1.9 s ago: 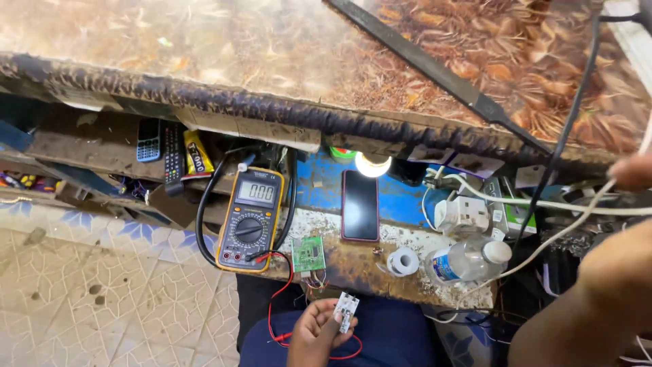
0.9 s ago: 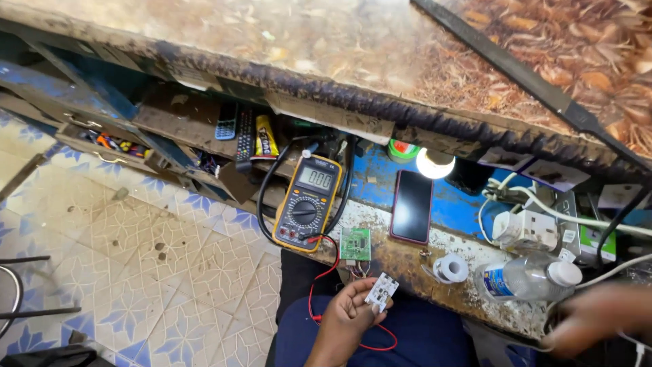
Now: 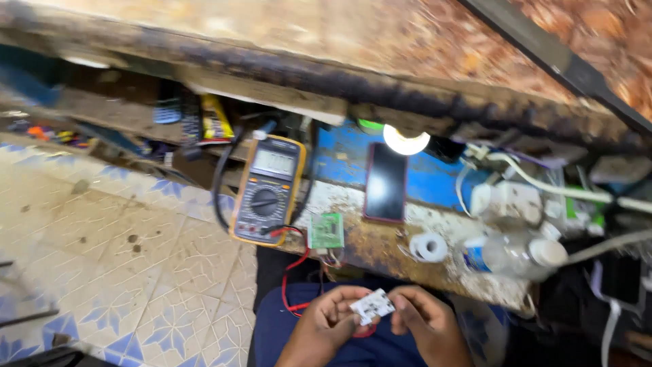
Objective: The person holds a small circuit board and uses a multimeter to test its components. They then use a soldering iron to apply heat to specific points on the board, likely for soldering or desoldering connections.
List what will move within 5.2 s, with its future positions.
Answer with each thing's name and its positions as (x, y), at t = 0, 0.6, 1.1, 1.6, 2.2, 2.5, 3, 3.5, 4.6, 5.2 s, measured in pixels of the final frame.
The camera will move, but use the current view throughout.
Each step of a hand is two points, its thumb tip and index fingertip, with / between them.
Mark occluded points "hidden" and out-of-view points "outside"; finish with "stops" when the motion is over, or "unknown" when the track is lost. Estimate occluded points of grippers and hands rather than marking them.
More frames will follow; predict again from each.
small white circuit board: (373, 306) (355, 300) (373, 308) (330, 304) (346, 318) (365, 303) (388, 297) (384, 290) (379, 306) (378, 302)
black USB cable: hidden hidden hidden hidden hidden hidden hidden (435, 329) (417, 308) (410, 313)
left hand: (359, 312)/(368, 294) (345, 310)/(345, 295) (362, 315)/(365, 300) (322, 306)/(321, 293) (342, 313)/(338, 303) (359, 300)/(356, 291) (381, 290)/(388, 278) (377, 284)/(389, 277) (384, 297)/(384, 302) (389, 297)/(388, 299)
right hand: (398, 297)/(389, 301) (452, 323)/(450, 319) (469, 312)/(469, 319) (465, 262)/(463, 267) (459, 276)/(456, 282) (470, 302)/(468, 311) (453, 316)/(448, 304) (452, 330)/(444, 328) (425, 313)/(422, 308) (423, 313)/(418, 331)

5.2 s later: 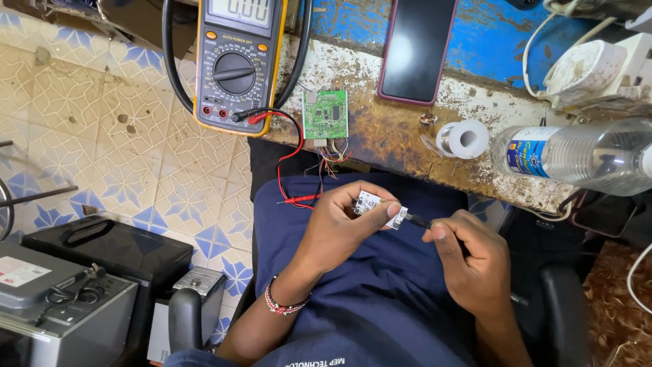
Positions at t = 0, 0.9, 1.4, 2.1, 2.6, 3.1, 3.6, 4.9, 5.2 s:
small white circuit board: (381, 209) (381, 211) (371, 213) (385, 210) (411, 211) (413, 213) (412, 213) (403, 146) (403, 146)
black USB cable: (420, 221) (419, 223) (418, 226) (424, 226) (442, 231) (446, 234) (445, 234) (429, 166) (429, 166)
left hand: (397, 205)/(394, 204) (401, 210)/(398, 209) (392, 213)/(389, 214) (399, 221)/(399, 202) (388, 235)/(401, 196) (398, 249)/(405, 197) (397, 247)/(406, 195) (261, 185)/(261, 180) (286, 173)/(287, 185)
right hand: (437, 225)/(426, 241) (439, 230)/(431, 242) (445, 232)/(437, 245) (434, 230)/(428, 224) (446, 237)/(440, 233) (446, 238)/(443, 234) (444, 237)/(441, 233) (411, 220)/(412, 212) (309, 220)/(301, 192)

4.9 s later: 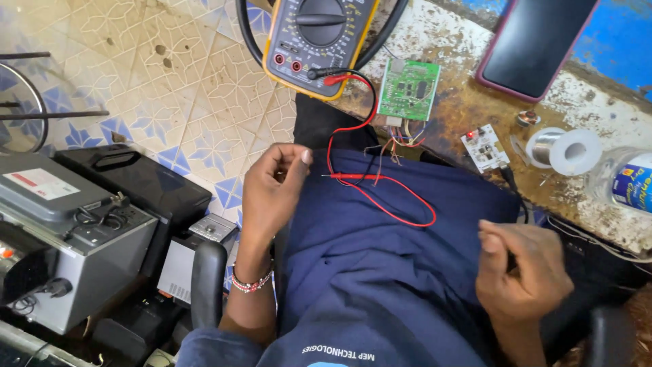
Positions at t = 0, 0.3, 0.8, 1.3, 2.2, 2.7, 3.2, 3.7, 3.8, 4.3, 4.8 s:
red multimeter probe: (354, 176) (343, 177) (347, 276) (379, 249) (401, 264) (416, 274) (452, 290) (537, 235) (529, 224) (543, 209) (533, 189)
grey multimeter probe with black lead: hidden hidden hidden hidden (421, 160) (370, 281) (414, 308) (379, 218) (389, 189) (410, 175) (424, 187)
left hand: (314, 157)/(313, 151) (342, 149)/(339, 161) (272, 118)/(280, 127) (270, 205)/(265, 269) (407, 263)/(411, 255) outside/(332, 356) (406, 317)/(417, 247) (421, 216)/(431, 196) (415, 189)/(435, 169) (455, 157)/(454, 141) (466, 159)/(471, 138)
right hand: (481, 233)/(481, 223) (357, 205)/(354, 173) (340, 286)/(333, 274) (362, 271)/(367, 255) (319, 355)/(296, 356) (403, 284)/(369, 254) (438, 296)/(384, 287) (523, 243)/(497, 206) (546, 231)/(529, 205) (534, 208)/(557, 194) (514, 176)/(520, 164)

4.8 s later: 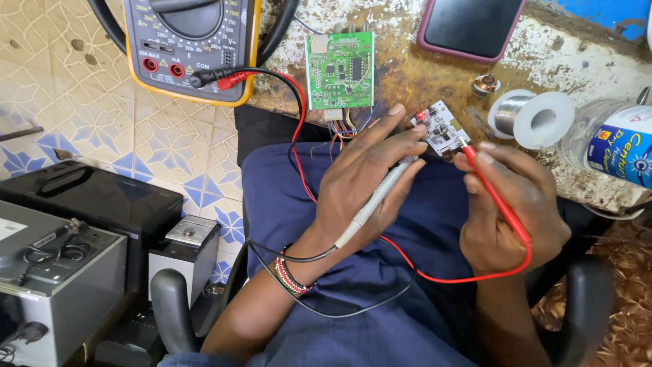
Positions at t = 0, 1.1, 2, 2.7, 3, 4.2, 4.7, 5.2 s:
red multimeter probe: (497, 196) (483, 177) (476, 170) (479, 169) (478, 169) (494, 185) (489, 171) (488, 171)
right hand: (474, 178)/(481, 160) (464, 159)/(461, 144) (453, 154)/(457, 138) (455, 147)/(451, 138) (455, 146)/(447, 138) (476, 158)/(470, 136) (471, 156)/(474, 143) (469, 155)/(471, 144)

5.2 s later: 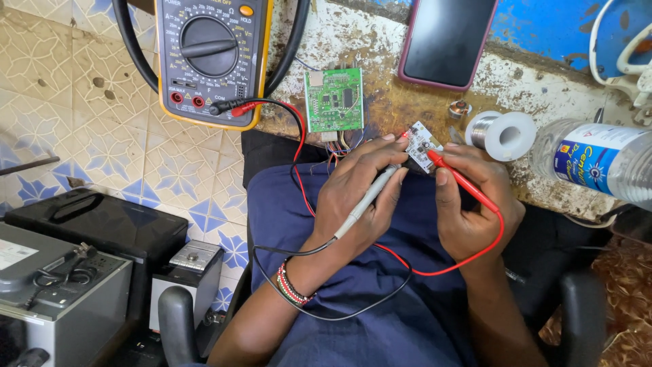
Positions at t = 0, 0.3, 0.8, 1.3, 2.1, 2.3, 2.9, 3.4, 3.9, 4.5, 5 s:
grey multimeter probe with black lead: (366, 202) (365, 203) (366, 202) (366, 202) (359, 196) (354, 196) (361, 201) stops
right hand: (446, 168)/(448, 158) (446, 168)/(446, 156) (440, 164)/(435, 154) (436, 161)/(431, 154) stops

